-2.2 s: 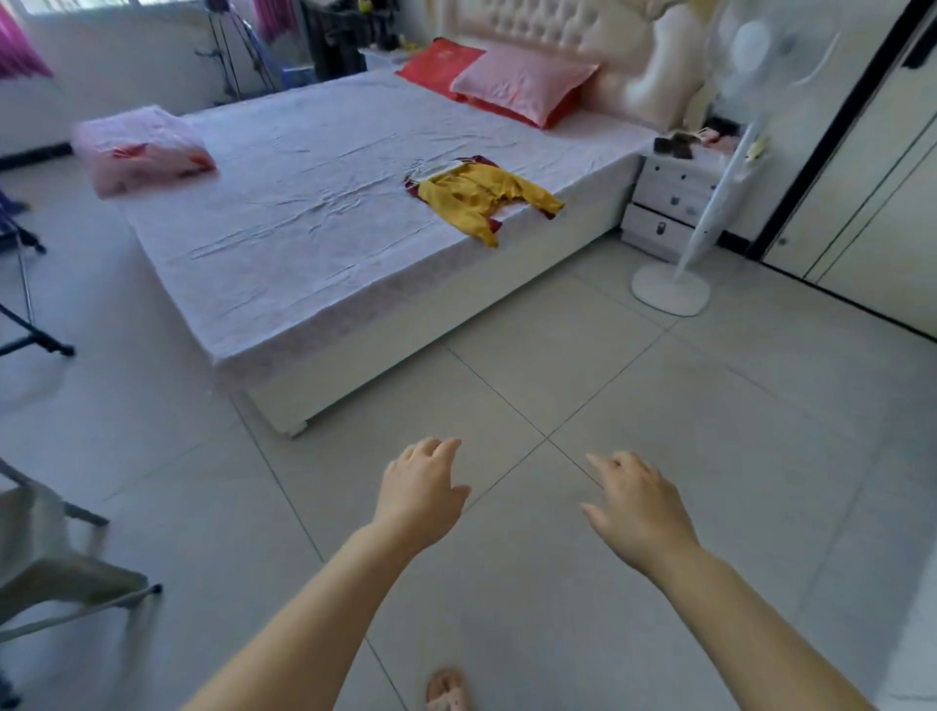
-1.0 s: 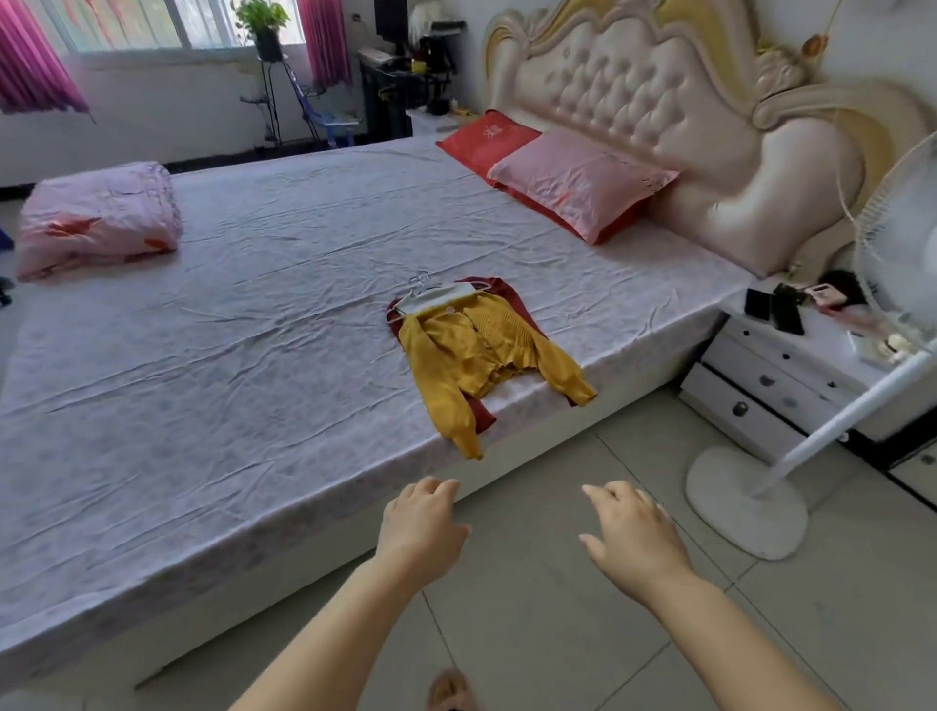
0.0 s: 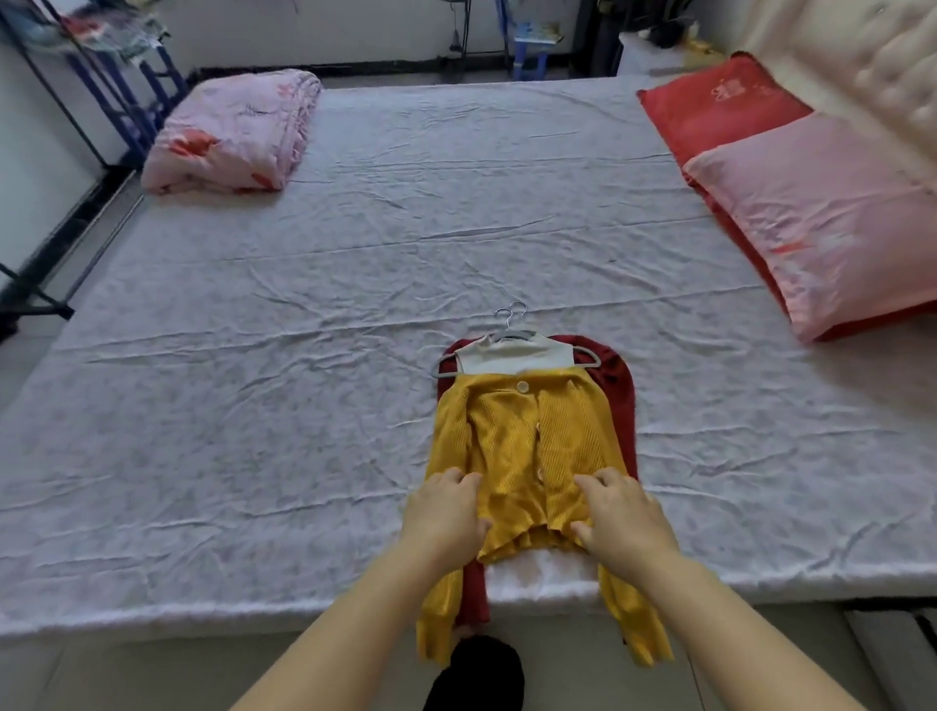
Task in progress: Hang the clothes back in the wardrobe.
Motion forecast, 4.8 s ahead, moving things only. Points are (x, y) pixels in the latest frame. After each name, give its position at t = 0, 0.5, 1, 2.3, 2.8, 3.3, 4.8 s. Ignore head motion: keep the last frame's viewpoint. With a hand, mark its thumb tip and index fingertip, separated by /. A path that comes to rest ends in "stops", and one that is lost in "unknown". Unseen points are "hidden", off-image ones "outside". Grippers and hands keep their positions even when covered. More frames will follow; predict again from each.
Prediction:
yellow and white buttoned top on a grey hanger: (527, 440) (527, 440) (538, 442) (486, 362) (285, 507) outside hidden
left hand: (494, 509)/(481, 465) (509, 403)/(497, 380) (505, 368)/(495, 352) (423, 271)/(418, 241) outside unknown
right hand: (566, 511)/(567, 467) (553, 400)/(556, 378) (530, 332)/(527, 325) (469, 268)/(466, 241) (173, 415)/(47, 382) unknown

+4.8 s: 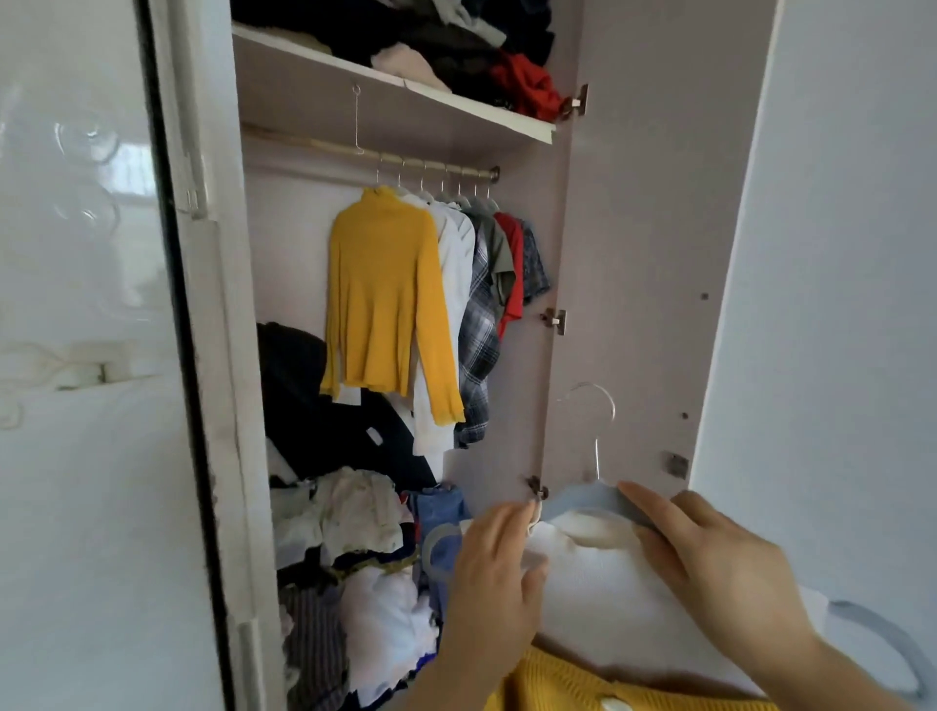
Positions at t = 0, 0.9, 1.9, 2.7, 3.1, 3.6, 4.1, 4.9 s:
yellow and white buttoned top on a grey hanger: (608, 674) (455, 426) (366, 268) (351, 285) (360, 302) (360, 302) hidden hidden
left hand: (544, 555)/(538, 494) (418, 342)/(407, 316) (345, 214)/(339, 188) (332, 232)/(321, 209) (324, 294)/(311, 273) (323, 436)/(299, 421) (386, 663)/(340, 675) unknown
right hand: (643, 560)/(627, 502) (457, 311)/(445, 292) (382, 177)/(371, 168) (361, 214)/(353, 191) (351, 304)/(338, 284) (356, 429)/(340, 412) (392, 603)/(359, 598) outside

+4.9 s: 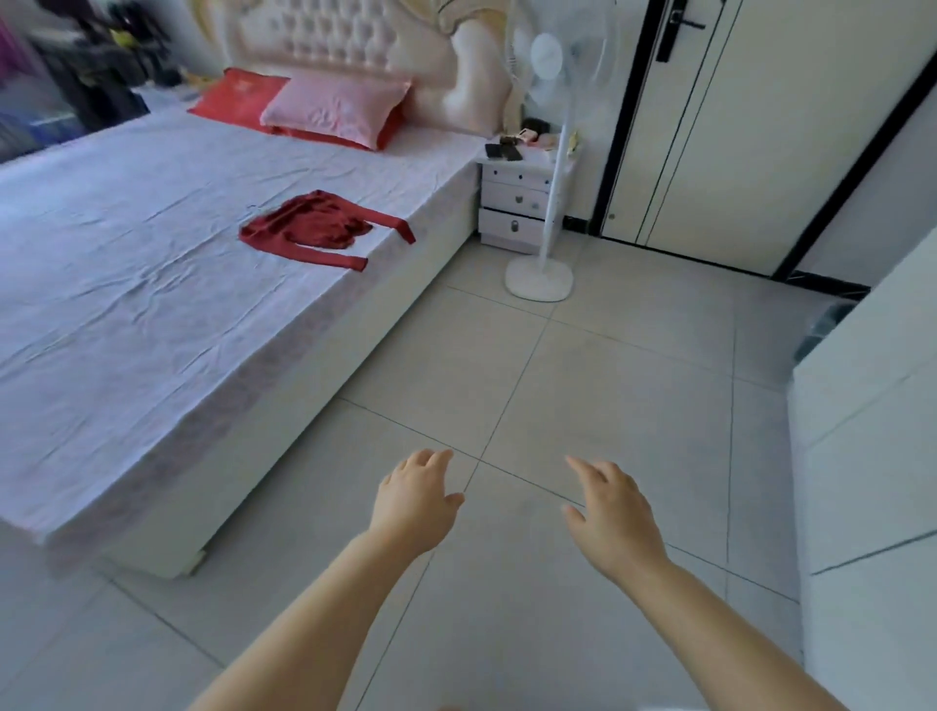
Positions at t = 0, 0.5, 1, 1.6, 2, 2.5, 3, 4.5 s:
red ribbed sweater on a white hanger: (315, 223) (315, 223) (315, 223) (315, 223) (315, 223) (315, 223) (315, 223) (282, 120)
left hand: (463, 483)/(449, 438) (421, 340)/(408, 316) (393, 245)/(379, 231) (343, 186)/(332, 179) (334, 166)/(317, 164) (309, 161)/(295, 161) (287, 178)/(273, 182) (243, 114)/(223, 108)
right hand: (562, 493)/(569, 445) (492, 336)/(494, 308) (444, 243)/(443, 225) (385, 181)/(382, 171) (367, 159)/(359, 154) (338, 154)/(332, 151) (296, 175)/(291, 175) (254, 109)/(251, 107)

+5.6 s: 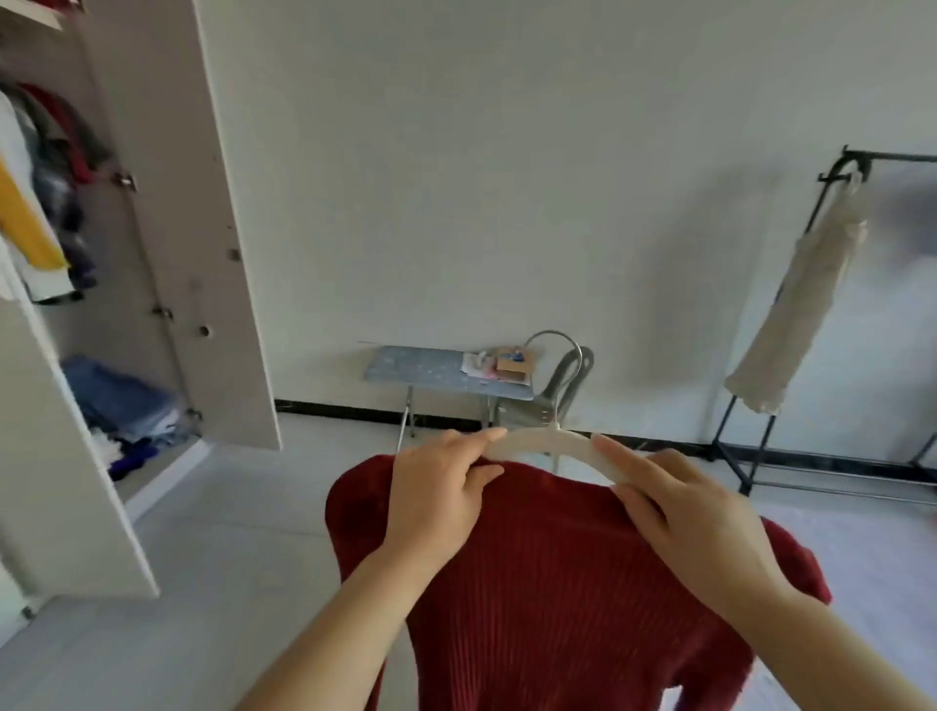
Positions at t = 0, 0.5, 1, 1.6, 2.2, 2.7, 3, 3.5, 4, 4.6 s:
red ribbed sweater on a white hanger: (556, 594) (292, 414) (254, 329) (191, 275) (125, 233) (32, 204) outside outside outside outside
left hand: (502, 469)/(506, 425) (231, 349)/(221, 321) (200, 289)/(178, 263) (144, 246)/(117, 221) (72, 200)/(44, 182) outside outside outside outside outside
right hand: (615, 485)/(589, 431) (315, 337)/(292, 306) (256, 267)/(235, 246) (183, 226)/(167, 211) (107, 187)/(89, 174) (15, 149)/outside outside outside outside outside

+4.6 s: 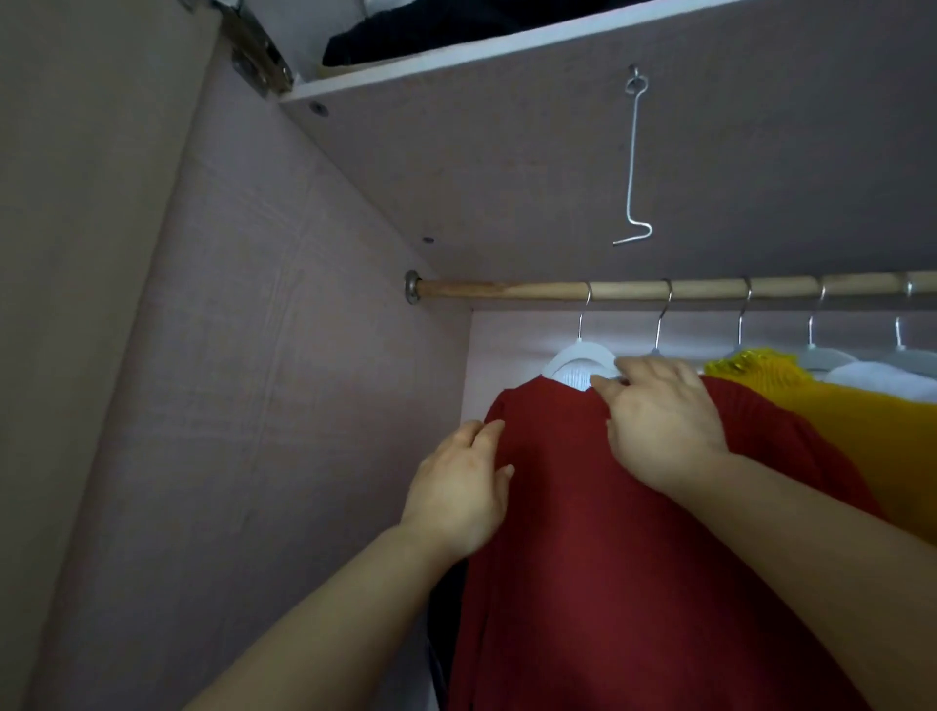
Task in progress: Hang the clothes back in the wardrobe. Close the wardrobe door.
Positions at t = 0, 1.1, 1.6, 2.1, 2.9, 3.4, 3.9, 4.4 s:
red ribbed sweater on a white hanger: (622, 564) (545, 699) (545, 699) (545, 699) hidden hidden hidden hidden
white left wardrobe door with gold scrollwork: (73, 293) (73, 293) (73, 293) outside hidden outside outside outside

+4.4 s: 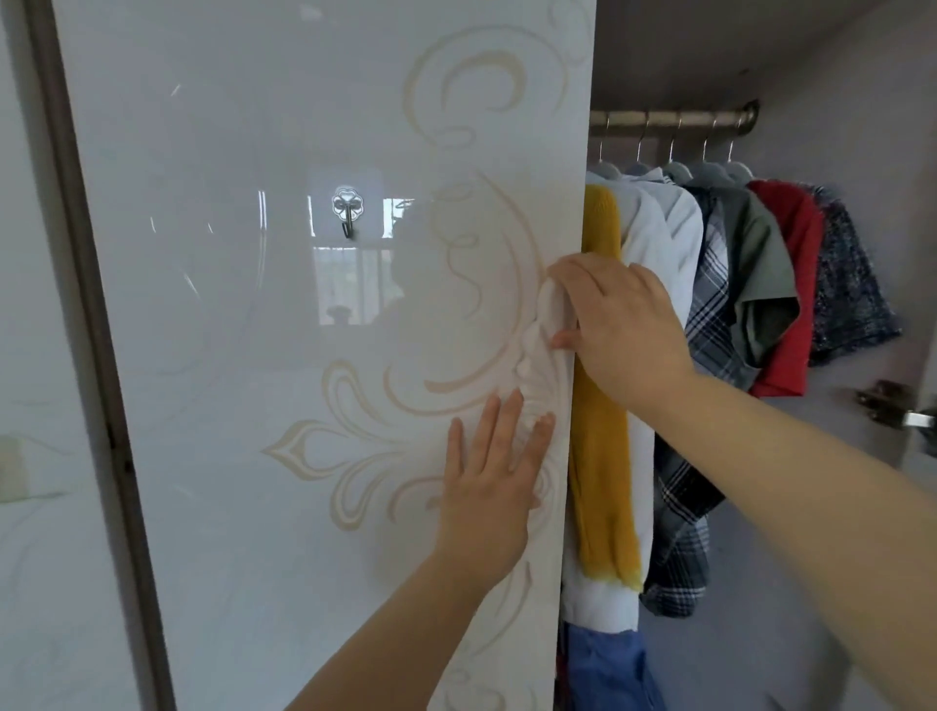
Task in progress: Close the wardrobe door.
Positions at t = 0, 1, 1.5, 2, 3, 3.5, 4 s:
white left wardrobe door with gold scrollwork: (344, 352) (372, 312) stops
white right wardrobe door with gold scrollwork: hidden hidden hidden hidden outside (821, 299) (725, 295)
left hand: (521, 501)/(535, 415) outside unknown
right hand: (554, 335)/(558, 270) outside unknown

